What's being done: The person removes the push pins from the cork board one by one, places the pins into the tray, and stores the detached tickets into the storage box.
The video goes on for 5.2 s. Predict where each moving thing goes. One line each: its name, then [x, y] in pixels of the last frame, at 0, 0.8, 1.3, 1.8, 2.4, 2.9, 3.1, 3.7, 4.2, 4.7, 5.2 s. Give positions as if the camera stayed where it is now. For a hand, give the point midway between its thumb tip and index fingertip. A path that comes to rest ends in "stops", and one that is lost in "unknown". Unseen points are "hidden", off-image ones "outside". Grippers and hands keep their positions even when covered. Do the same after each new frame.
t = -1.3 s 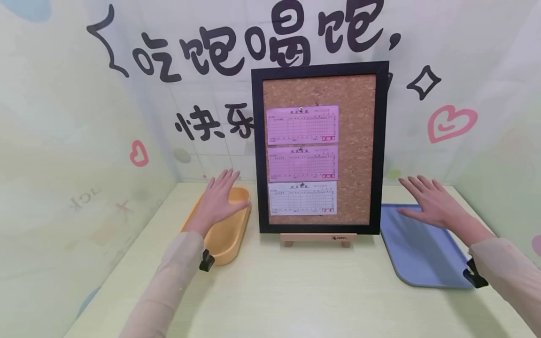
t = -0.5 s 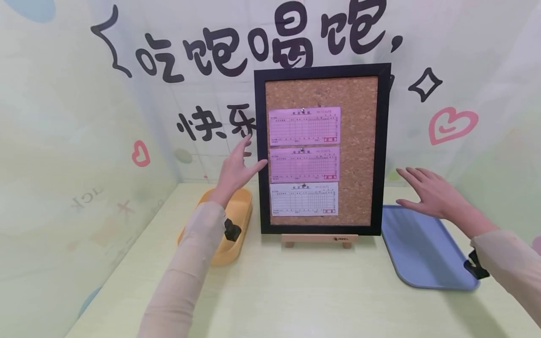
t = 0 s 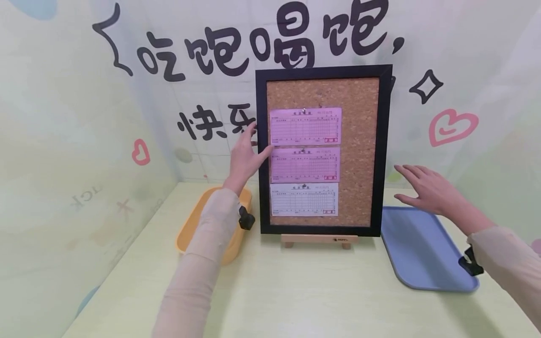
right hand: [389, 183] [380, 156] [365, 140] [340, 121] [312, 112] [302, 108] stops

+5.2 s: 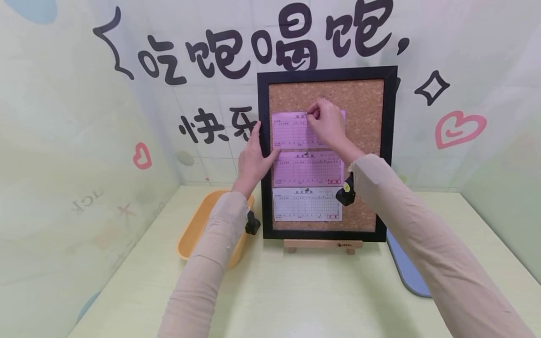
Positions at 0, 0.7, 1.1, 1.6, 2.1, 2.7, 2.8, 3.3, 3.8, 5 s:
small metal push pin: hidden hidden hidden hidden [310, 122] [316, 131] [316, 131] hidden hidden hidden
left hand: [262, 135] [262, 135] [262, 135] [262, 135] [262, 134] [262, 118] [265, 115] [270, 112] [269, 116] [270, 118]
right hand: [303, 114] [302, 115] [300, 113] [300, 113] [303, 122] [309, 131] stops

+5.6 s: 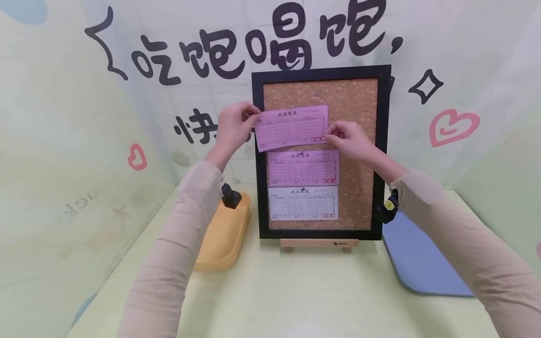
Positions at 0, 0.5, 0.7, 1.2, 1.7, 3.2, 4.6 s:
pink paper ticket: [292, 129] [276, 136] [269, 142] [248, 155] [224, 175] [222, 227] [225, 234]
small metal push pin: hidden [350, 154] [361, 161] [382, 181] [395, 195] hidden hidden
left hand: [253, 113] [235, 123] [228, 131] [205, 149] [180, 174] [196, 230] [209, 235]
right hand: [319, 138] [344, 154] [354, 162] [374, 180] [388, 196] [399, 232] [398, 250]

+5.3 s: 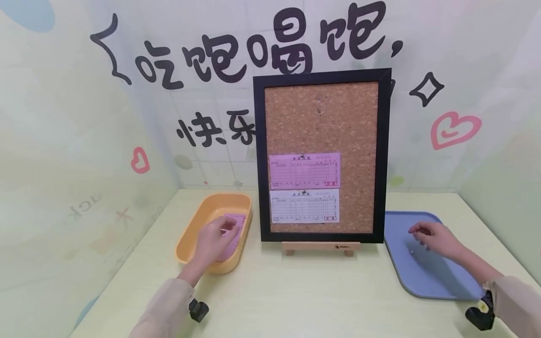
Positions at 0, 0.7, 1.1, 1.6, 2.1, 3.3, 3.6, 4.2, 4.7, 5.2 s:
left hand: [231, 225] [246, 203] [250, 184] [259, 171] [263, 169] unknown
right hand: [402, 233] [401, 212] [394, 192] [370, 176] [333, 172] [305, 156] [299, 156] stops

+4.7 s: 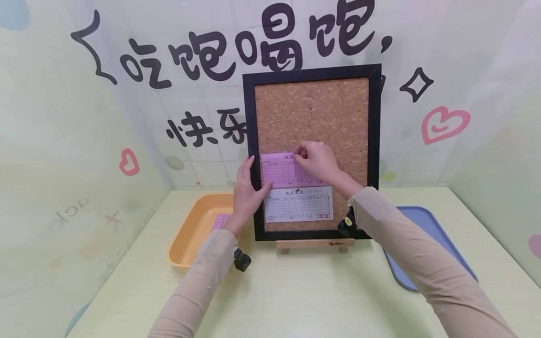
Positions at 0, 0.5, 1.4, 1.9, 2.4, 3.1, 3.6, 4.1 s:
left hand: [255, 168] [255, 168] [254, 167] [252, 161] [257, 156] [261, 158] stops
right hand: [288, 156] [289, 157] [304, 167] stops

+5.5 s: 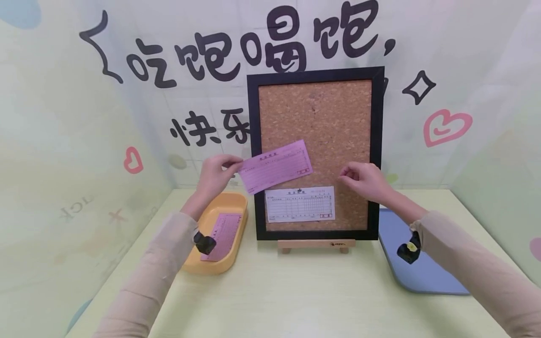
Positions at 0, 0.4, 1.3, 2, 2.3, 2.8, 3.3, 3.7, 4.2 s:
pink paper ticket: [275, 167] [259, 181] [221, 210] [211, 230] [215, 236] [221, 236] stops
small metal push pin: [340, 177] [355, 188] [375, 198] [399, 213] hidden hidden hidden hidden [408, 251]
left hand: [236, 162] [218, 182] [182, 218] [181, 234] [186, 238] [195, 243] [200, 245] [198, 246] [203, 238]
right hand: [333, 178] [349, 190] [368, 200] [391, 214] [397, 224] [402, 242] [400, 255] [400, 257] [401, 248]

